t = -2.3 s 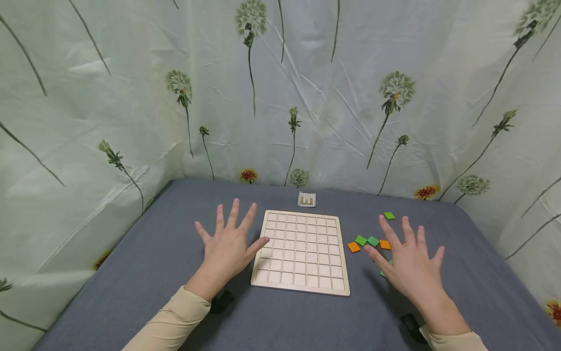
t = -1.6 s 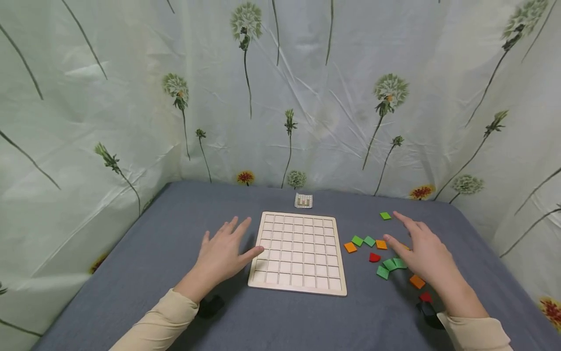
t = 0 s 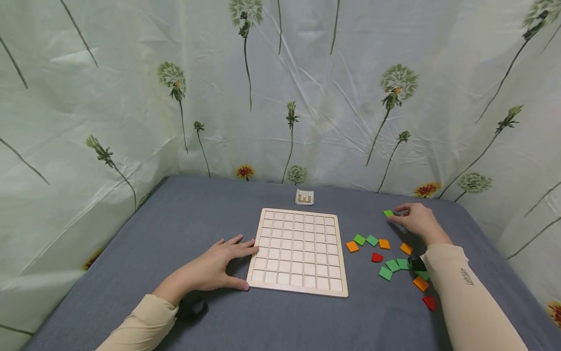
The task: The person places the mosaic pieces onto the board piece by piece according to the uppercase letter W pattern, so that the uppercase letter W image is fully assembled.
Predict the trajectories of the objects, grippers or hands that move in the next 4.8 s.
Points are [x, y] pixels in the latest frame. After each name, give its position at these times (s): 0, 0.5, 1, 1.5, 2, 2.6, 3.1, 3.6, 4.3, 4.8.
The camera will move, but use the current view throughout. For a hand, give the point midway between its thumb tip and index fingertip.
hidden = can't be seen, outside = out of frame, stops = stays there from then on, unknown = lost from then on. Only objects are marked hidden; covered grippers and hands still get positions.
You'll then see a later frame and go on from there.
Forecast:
lime green square tile: [388, 214] [388, 213] [388, 213] [389, 213] [390, 213] [383, 207] [366, 210] [344, 223] [328, 234] [322, 236]
right hand: [393, 217] [394, 215] [393, 217] [394, 218] [394, 220] [385, 211] [367, 215] [344, 227] [329, 238] [323, 240]

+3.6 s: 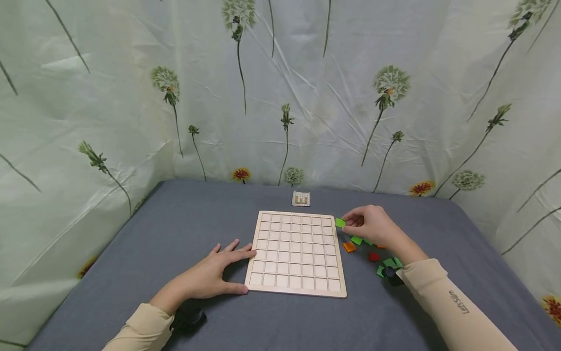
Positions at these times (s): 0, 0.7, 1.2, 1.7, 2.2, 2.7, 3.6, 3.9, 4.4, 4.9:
lime green square tile: [340, 223] [325, 235] [319, 237] stops
right hand: [341, 228] [326, 239] [320, 241] [319, 241] [318, 241] [318, 241] [319, 241] [326, 236] [347, 234] [347, 248]

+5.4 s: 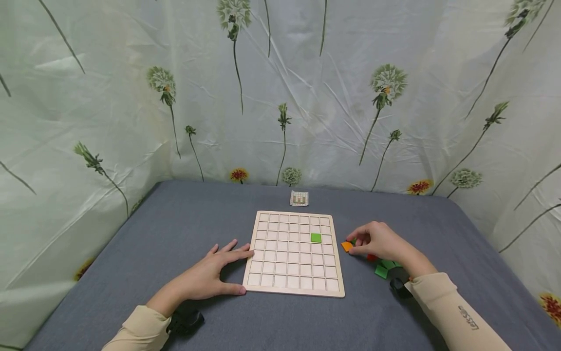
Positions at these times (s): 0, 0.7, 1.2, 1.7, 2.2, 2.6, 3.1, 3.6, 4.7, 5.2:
orange square tile: [348, 247] [348, 248] [348, 249] [347, 250] [343, 245] [334, 246] [324, 244] [318, 246] stops
right hand: [346, 251] [348, 253] [349, 254] [350, 253] [347, 252] [337, 252] [326, 250] [320, 249] stops

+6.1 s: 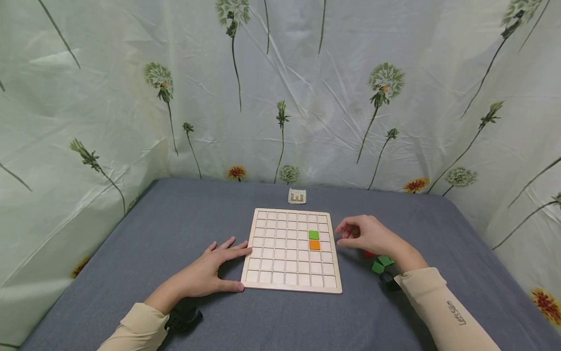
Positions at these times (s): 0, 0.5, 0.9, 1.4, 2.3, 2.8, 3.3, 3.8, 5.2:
emerald green square tile: hidden [364, 236] [364, 236] [365, 236] [364, 234] [364, 234] [363, 233] [354, 233] [319, 253]
right hand: [336, 241] [366, 233] [367, 239] [366, 242] [365, 240] [365, 240] [365, 238] [355, 238] [323, 257]

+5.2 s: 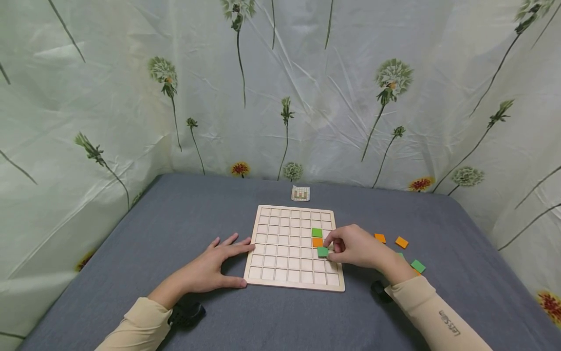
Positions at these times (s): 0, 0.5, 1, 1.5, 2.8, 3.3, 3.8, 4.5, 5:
right hand: [326, 255] [322, 257] [321, 257] [320, 257] [340, 245] [367, 244] [374, 253] [370, 256] [369, 256]

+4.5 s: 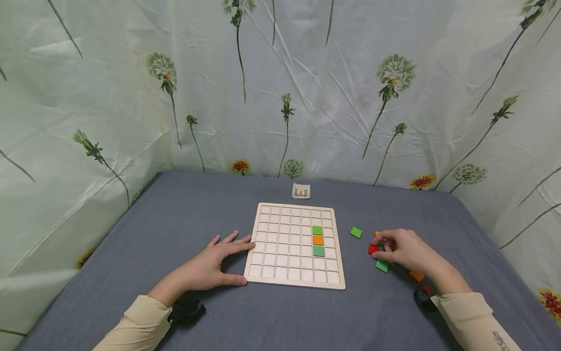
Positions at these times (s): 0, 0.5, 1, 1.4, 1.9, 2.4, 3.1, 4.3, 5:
red mosaic tile: [373, 250] [373, 249] [372, 249] [365, 246] [355, 247] [343, 251] [327, 255] [318, 263] [318, 262]
right hand: [371, 255] [370, 255] [368, 254] [361, 250] [353, 251] [339, 255] [324, 259] [316, 268] [316, 267]

